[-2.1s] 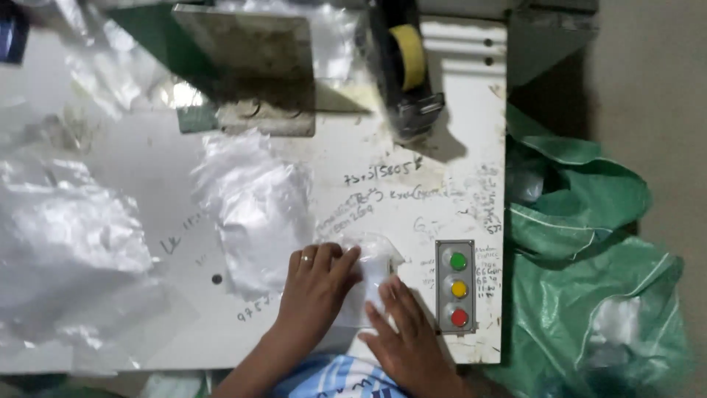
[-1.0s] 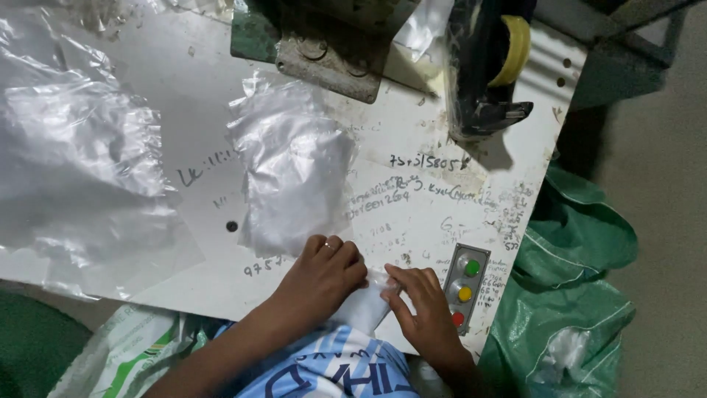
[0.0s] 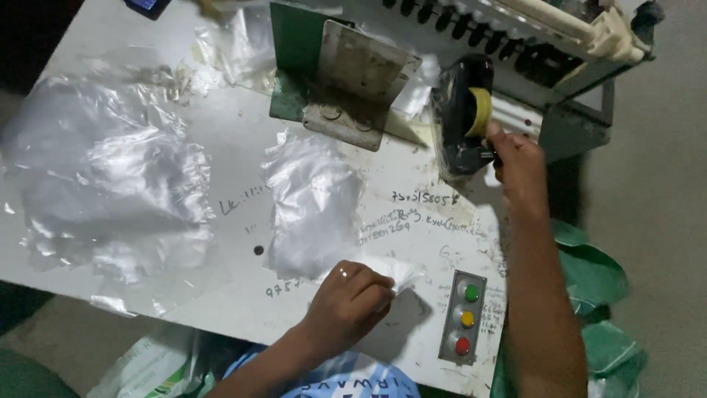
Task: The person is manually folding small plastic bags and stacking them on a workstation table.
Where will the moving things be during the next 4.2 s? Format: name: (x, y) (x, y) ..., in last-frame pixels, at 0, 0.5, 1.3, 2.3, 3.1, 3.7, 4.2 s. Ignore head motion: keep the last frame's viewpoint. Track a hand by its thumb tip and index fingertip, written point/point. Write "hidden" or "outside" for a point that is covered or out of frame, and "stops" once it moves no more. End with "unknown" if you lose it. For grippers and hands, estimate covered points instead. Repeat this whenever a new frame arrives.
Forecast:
folded packet of clear plastic bags: (381, 276) (376, 264) (472, 276) (453, 240) stops
bundle of small clear plastic bags: (312, 207) (312, 207) (312, 207) (335, 349) (354, 310) (371, 305) (312, 315)
single clear wrapper bag: hidden hidden hidden hidden hidden (208, 259) (281, 277)
left hand: (391, 290)/(384, 296) (396, 286)/(396, 284) (358, 253)/(348, 250) (317, 377)/(341, 357) (337, 314)/(340, 300) (190, 262)/(181, 272) (295, 313)/(297, 304)
right hand: (493, 125)/(488, 149) (488, 204)/(489, 212) (459, 269)/(475, 270) (399, 372)/(354, 366) (345, 320)/(352, 295) (359, 308)/(366, 297) (311, 321)/(314, 299)

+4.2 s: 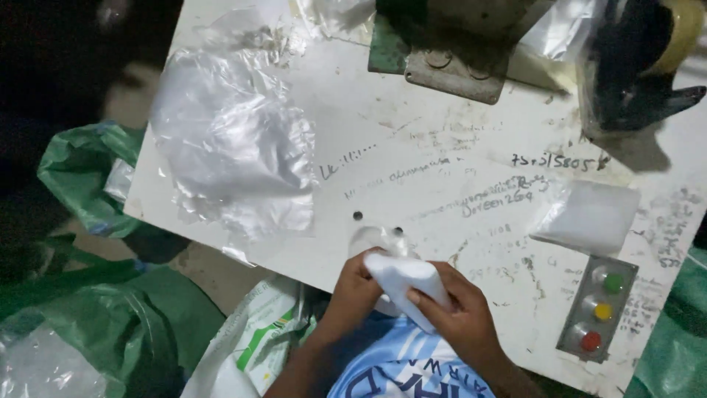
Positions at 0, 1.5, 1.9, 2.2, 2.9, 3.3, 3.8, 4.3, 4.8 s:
bundle of small clear plastic bags: (409, 284) (413, 277) (432, 262) (449, 254) (441, 268) (440, 243) (453, 290) (457, 292) (450, 241)
single clear wrapper bag: (378, 243) (415, 250) (422, 240) (436, 242) (436, 257) (440, 232) hidden hidden hidden
left hand: (392, 281)/(394, 272) (400, 241)/(401, 257) (408, 227)/(404, 224) (474, 282)/(473, 267) (429, 224)/(430, 219) (434, 228)/(431, 214) (444, 263)/(435, 254) (435, 255)/(436, 252) (436, 261)/(430, 268)
right hand: (410, 293)/(412, 269) (428, 297)/(407, 257) (438, 271)/(432, 238) (465, 281)/(455, 284) (471, 240)/(449, 226) (433, 303)/(427, 271) (457, 275)/(454, 256) (462, 268)/(470, 250) outside/(662, 78)

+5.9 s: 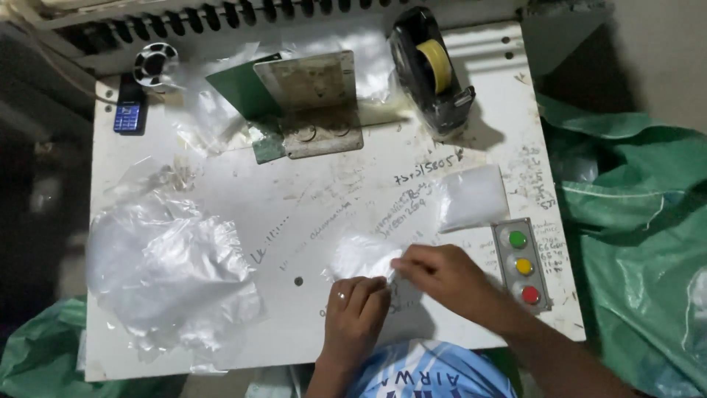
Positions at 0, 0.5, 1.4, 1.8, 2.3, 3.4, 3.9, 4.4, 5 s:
folded packet of clear plastic bags: (472, 198) (472, 198) (406, 217) (317, 171) hidden hidden hidden hidden hidden
bundle of small clear plastic bags: (365, 259) (430, 247) (396, 205) (312, 159) (319, 164) stops
bundle of small clear plastic bags: hidden hidden hidden hidden hidden hidden (205, 99) (205, 99) (201, 84)
left hand: (385, 288)/(384, 293) (375, 275)/(375, 267) (367, 273)/(363, 266) (361, 270)/(360, 263) (366, 270)/(365, 263) (370, 267)/(367, 262) (367, 267)/(364, 263) (347, 258)/(351, 251) (171, 79)/(202, 94)
right hand: (395, 267)/(404, 282) (439, 262)/(438, 234) (390, 197)/(412, 189) (311, 163)/(332, 135) (367, 178)/(373, 160) (366, 177)/(368, 164) (361, 177)/(365, 163) (359, 178)/(364, 163) (386, 49)/(379, 62)

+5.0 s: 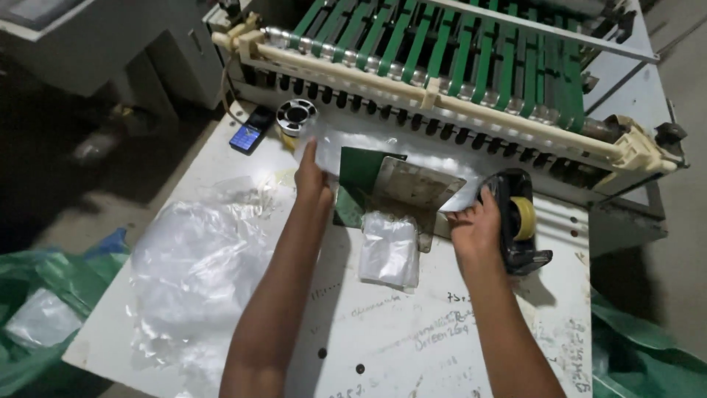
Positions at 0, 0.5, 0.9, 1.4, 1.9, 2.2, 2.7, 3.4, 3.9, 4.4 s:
bundle of small clear plastic bags: (464, 182) (466, 157) (533, 269) outside outside outside outside outside stops
bundle of small clear plastic bags: (328, 144) (317, 122) (389, 295) (362, 332) (359, 340) stops
single clear wrapper bag: hidden hidden hidden hidden hidden hidden (251, 349) (276, 334) (287, 322) (287, 329)
left hand: (316, 133)/(321, 150) (335, 137)/(317, 132) (381, 290)/(383, 272) outside/(347, 373) outside outside (250, 352)/(248, 352) (283, 343)/(281, 341) (289, 329)/(287, 332) (282, 331)/(284, 335)
right hand: (484, 186)/(468, 190) (463, 163)/(475, 158) (543, 254)/(571, 250) outside outside outside outside outside stops

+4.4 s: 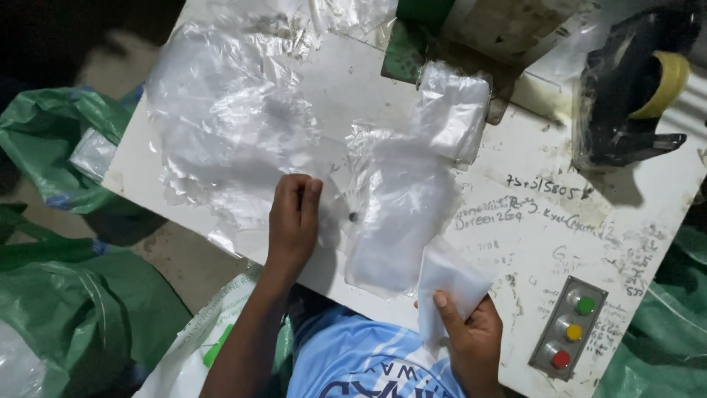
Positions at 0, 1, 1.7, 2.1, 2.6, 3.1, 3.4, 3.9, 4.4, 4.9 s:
bundle of small clear plastic bags: (450, 290) (399, 297) (435, 292) (471, 275) (456, 292) (461, 292) (464, 324) (457, 312) (463, 314) (485, 252)
single clear wrapper bag: (320, 182) (392, 255) (431, 268) (475, 271) (475, 273) (480, 279) hidden hidden hidden hidden
left hand: (315, 182)/(316, 189) (398, 246)/(395, 254) (434, 270)/(434, 242) (484, 319)/(502, 302) (463, 273)/(479, 266) (470, 273)/(478, 260) (476, 318)/(480, 284) (469, 292)/(478, 275) (471, 282)/(464, 278) (495, 277)/(502, 284)
right hand: (438, 295)/(443, 285) (407, 305)/(407, 293) (439, 309)/(419, 284) (536, 282)/(519, 264) (488, 284)/(486, 270) (455, 334)/(476, 302) (483, 323)/(503, 276) (470, 316)/(494, 281) (484, 296)/(493, 275) (705, 99)/(658, 135)

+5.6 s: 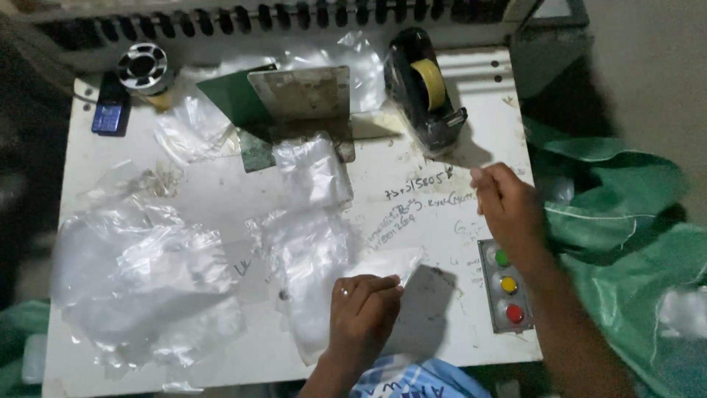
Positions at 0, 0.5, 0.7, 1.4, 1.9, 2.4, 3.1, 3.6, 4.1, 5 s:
bundle of small clear plastic bags: (387, 269) (435, 313) (424, 288) (437, 221) stops
bundle of small clear plastic bags: (309, 271) (309, 271) (309, 271) (322, 284) (373, 374) (354, 320) (387, 296) (391, 306) (360, 327) (359, 281)
single clear wrapper bag: hidden hidden hidden hidden hidden hidden (215, 309) (261, 300) (313, 309) (355, 282)
left hand: (397, 289)/(397, 292) (420, 287)/(414, 285) (381, 286)/(377, 275) (307, 249)/(287, 265) outside/(357, 387) (337, 338)/(288, 311) (202, 315)/(210, 326) (270, 312)/(271, 311) (324, 303)/(333, 314) (354, 308)/(350, 313)
right hand: (477, 174)/(474, 189) (430, 277)/(446, 261) (431, 285)/(436, 283) (343, 328)/(338, 278) (404, 386)/(400, 393) (377, 316)/(376, 303) (378, 312)/(384, 284) (384, 315)/(391, 285) (367, 336)/(366, 316) (389, 274)/(392, 254)

